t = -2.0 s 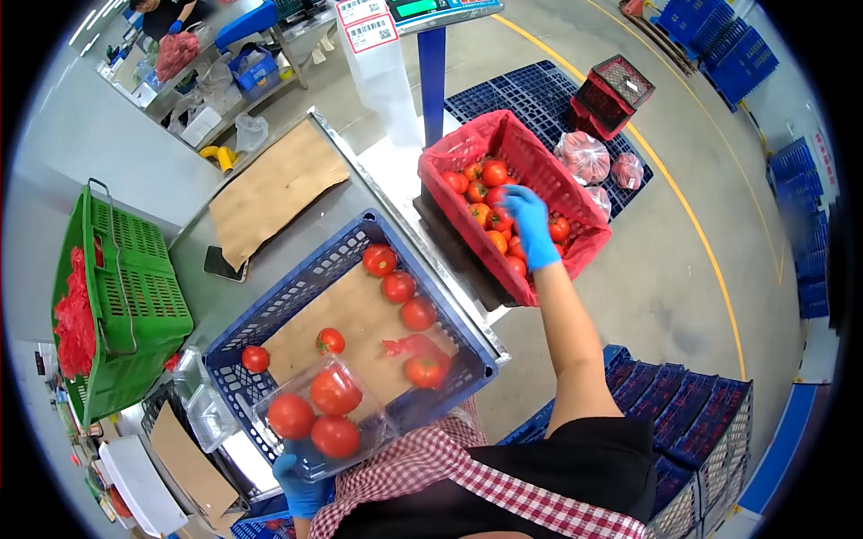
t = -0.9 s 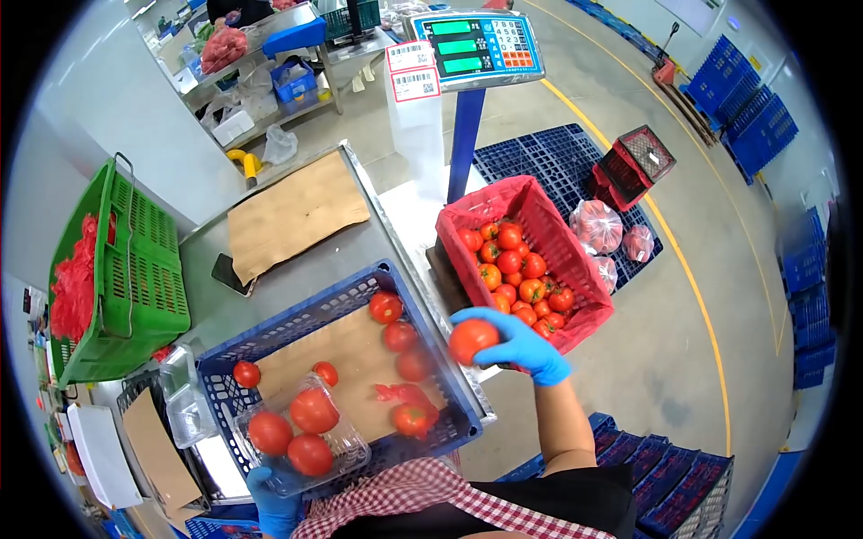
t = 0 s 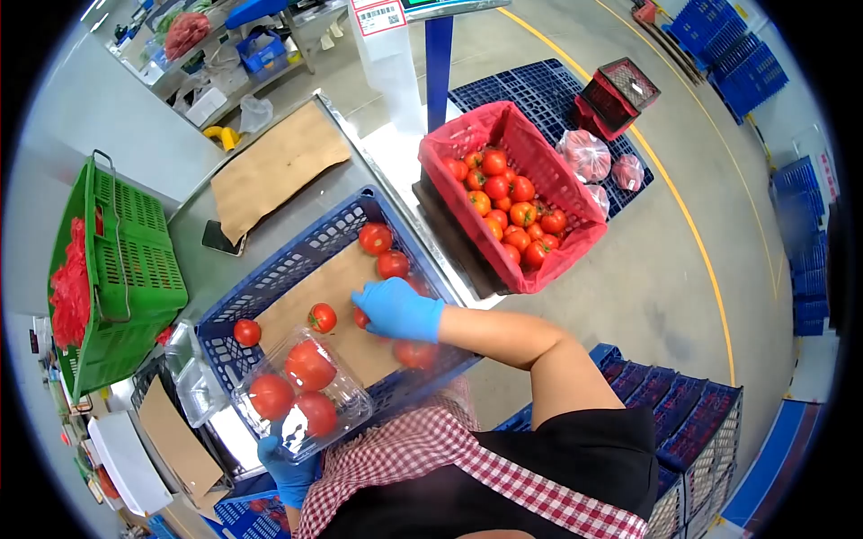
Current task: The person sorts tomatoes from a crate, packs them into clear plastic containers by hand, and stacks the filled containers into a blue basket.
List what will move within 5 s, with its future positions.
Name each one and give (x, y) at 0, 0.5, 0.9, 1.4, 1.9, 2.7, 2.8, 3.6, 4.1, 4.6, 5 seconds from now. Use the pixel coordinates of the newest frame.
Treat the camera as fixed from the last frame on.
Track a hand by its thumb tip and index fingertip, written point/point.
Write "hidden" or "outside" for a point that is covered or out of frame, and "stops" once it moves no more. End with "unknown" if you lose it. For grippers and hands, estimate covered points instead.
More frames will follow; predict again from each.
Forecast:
clear plastic container with three tomatoes: (302, 396) (392, 275) (517, 186) (514, 207) (515, 207) (514, 206) (514, 206) (509, 212) (290, 422) outside (295, 534)
red tomato: (367, 314) (357, 312) (349, 311) stops
left hand: (278, 436)/(280, 409) (283, 364)/(280, 310) (245, 399)/(260, 373) (253, 395)/(268, 371) (253, 402)/(267, 379) (249, 406)/(263, 382) (249, 406)/(263, 383) (273, 397)/(281, 373) (279, 477)/(258, 434) outside outside
right hand: (366, 321)/(359, 306) (460, 268)/(427, 236) (538, 207)/(535, 191) (545, 206)/(545, 206) (557, 201)/(559, 203) (535, 207)/(535, 207) (532, 207)/(531, 206) (549, 221)/(530, 203) (275, 430)/(265, 390) (233, 522)/(235, 506) outside/(257, 529)

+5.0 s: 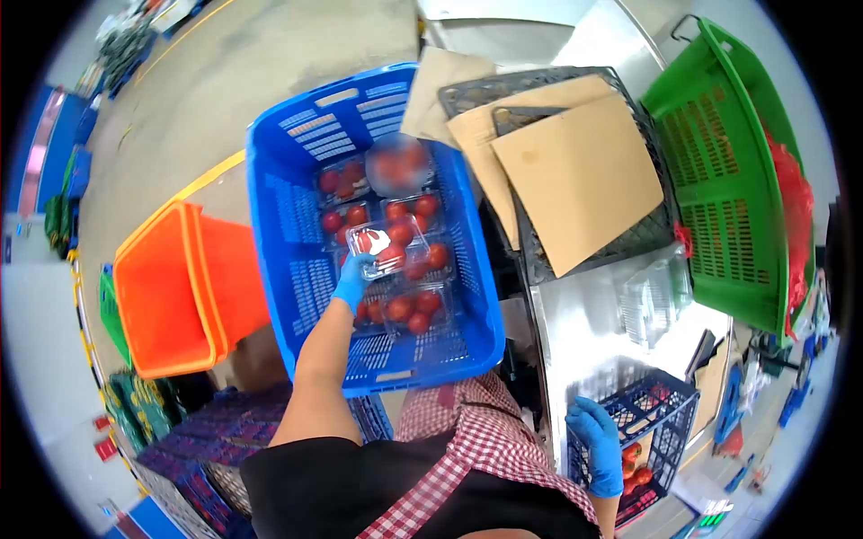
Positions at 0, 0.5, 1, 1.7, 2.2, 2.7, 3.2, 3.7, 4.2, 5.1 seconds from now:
clear plastic container with three tomatoes: (388, 247) (396, 277) hidden hidden hidden hidden hidden hidden hidden hidden
clear plastic clamshell container: (654, 296) (654, 296) (654, 296) (654, 296) (666, 286) (678, 306) (669, 419) (638, 472) (643, 454) (637, 456)
red tomato: (650, 468) (650, 468) (650, 468) (649, 479) (658, 497) (663, 514) (670, 499) (655, 486) (639, 457) (637, 454)
red tomato: (654, 513) (654, 513) (654, 513) (654, 513) (654, 513) (654, 513) (654, 513) (654, 513) (646, 508) (633, 501)
left hand: (370, 255)/(372, 253) (399, 234)/(403, 232) (673, 297)/(677, 276) (679, 295)/(680, 287) (671, 284)/(666, 273) (692, 295)/(690, 298) (676, 460)/(700, 425) (675, 484)/(672, 468) (657, 486)/(665, 464) (673, 467)/(665, 459)
right hand: (582, 417)/(578, 401) (592, 460)/(585, 448) (615, 529)/(615, 512) (641, 492)/(661, 483) (668, 504)/(663, 491) (662, 528)/(675, 507) (672, 523)/(688, 500) (653, 511)/(683, 495) (656, 519)/(665, 513) (635, 505)/(640, 499)

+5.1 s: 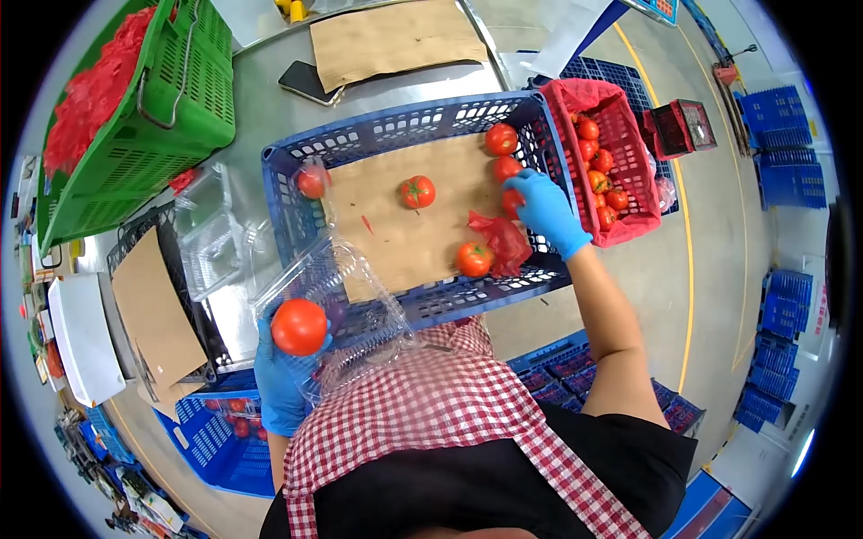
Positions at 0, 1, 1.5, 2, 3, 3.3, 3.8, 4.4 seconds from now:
clear plastic clamshell container: (330, 296) (348, 280) (338, 282) (333, 302) (315, 305) (316, 307) (312, 313) (317, 306)
red tomato: (299, 326) (305, 325) (320, 326) (299, 338) (284, 335) (283, 339) stops
red tomato: (515, 201) (474, 222) (382, 303) (340, 307) (329, 301) (329, 303) (326, 305) (325, 296)
red tomato: (500, 139) (500, 139) (500, 139) (500, 139) (477, 169) (461, 202) (455, 223) (442, 227)
orange-red tomato: (473, 259) (419, 256) stops
left hand: (263, 322)/(282, 303) (285, 322)/(289, 293) (278, 316)/(304, 299) (294, 337)/(286, 317) (260, 329)/(268, 312) (261, 335)/(268, 316) (281, 351)/(263, 322) (258, 342)/(264, 318)
right hand: (516, 206)/(506, 195) (496, 231)/(446, 211) (380, 341)/(346, 291) (393, 237)/(371, 192) (485, 190)/(471, 140) (480, 235)/(449, 162) (471, 270)/(436, 180) (436, 266)/(409, 213)

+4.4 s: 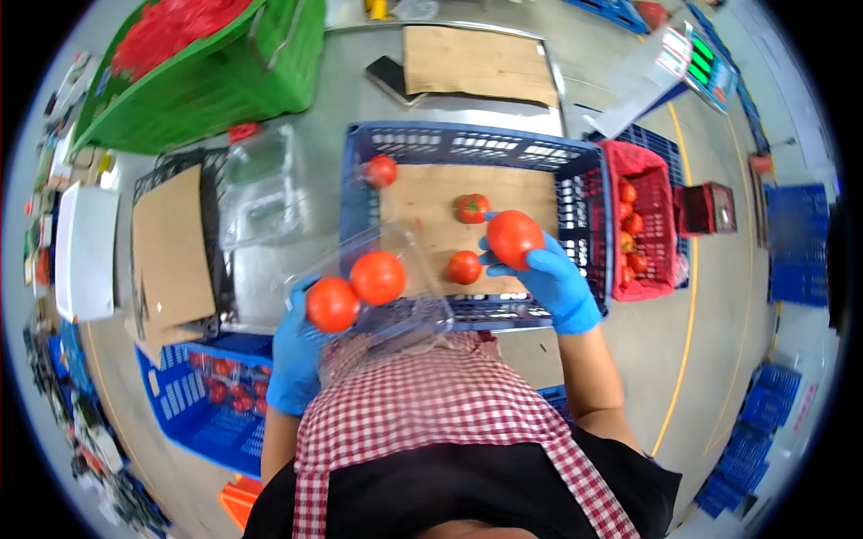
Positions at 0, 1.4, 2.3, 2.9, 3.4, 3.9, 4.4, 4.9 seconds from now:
clear plastic clamshell container: (371, 283) (346, 305) (358, 308) (361, 309) (268, 341) (238, 405) (288, 379) hidden
red tomato: (332, 305) (324, 305) (325, 297) (333, 299) (250, 344) (231, 418) hidden hidden
red tomato: (378, 278) (368, 284) (377, 283) (383, 294) (267, 321) (232, 391) hidden hidden
red tomato: (514, 239) (353, 331) (359, 326) (363, 332) (281, 356) (247, 408) hidden hidden
left hand: (311, 299)/(318, 279) (295, 293)/(319, 283) (308, 334)/(303, 310) (321, 357)/(323, 352) (272, 387)/(274, 382) (251, 431)/(252, 427) (271, 389)/(276, 385) (157, 334)/(152, 331)
right hand: (520, 262)/(495, 217) (363, 349)/(348, 309) (411, 307)/(415, 275) (425, 344)/(426, 345) (321, 342)/(317, 344) (258, 377)/(258, 358) (409, 324)/(410, 304) (613, 182)/(610, 163)

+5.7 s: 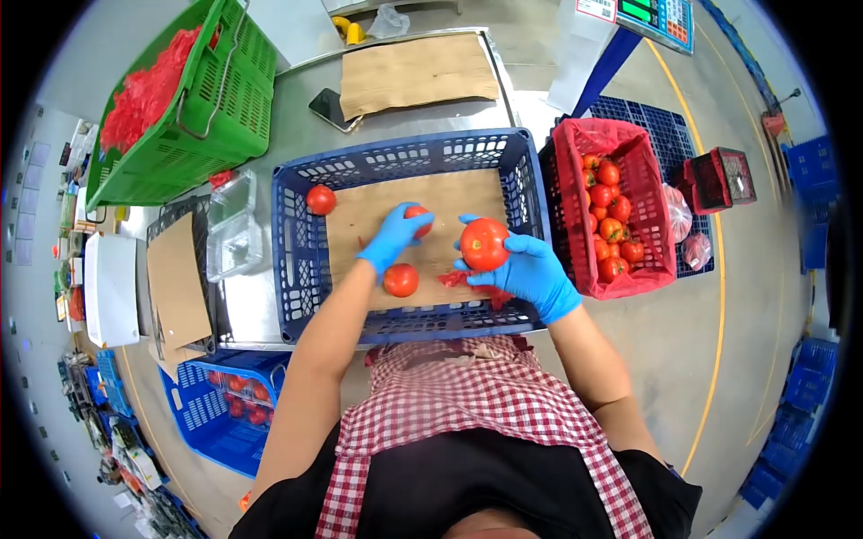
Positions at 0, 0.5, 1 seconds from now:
red tomato: (484, 244) (469, 252) (610, 220)
red tomato with green stem: (417, 221) (413, 252) (568, 226)
left hand: (428, 218)/(421, 204) (380, 229)/(419, 231) (403, 229)/(388, 190)
right hand: (507, 241)/(467, 223) (468, 275)/(452, 227) (640, 225)/(591, 198)

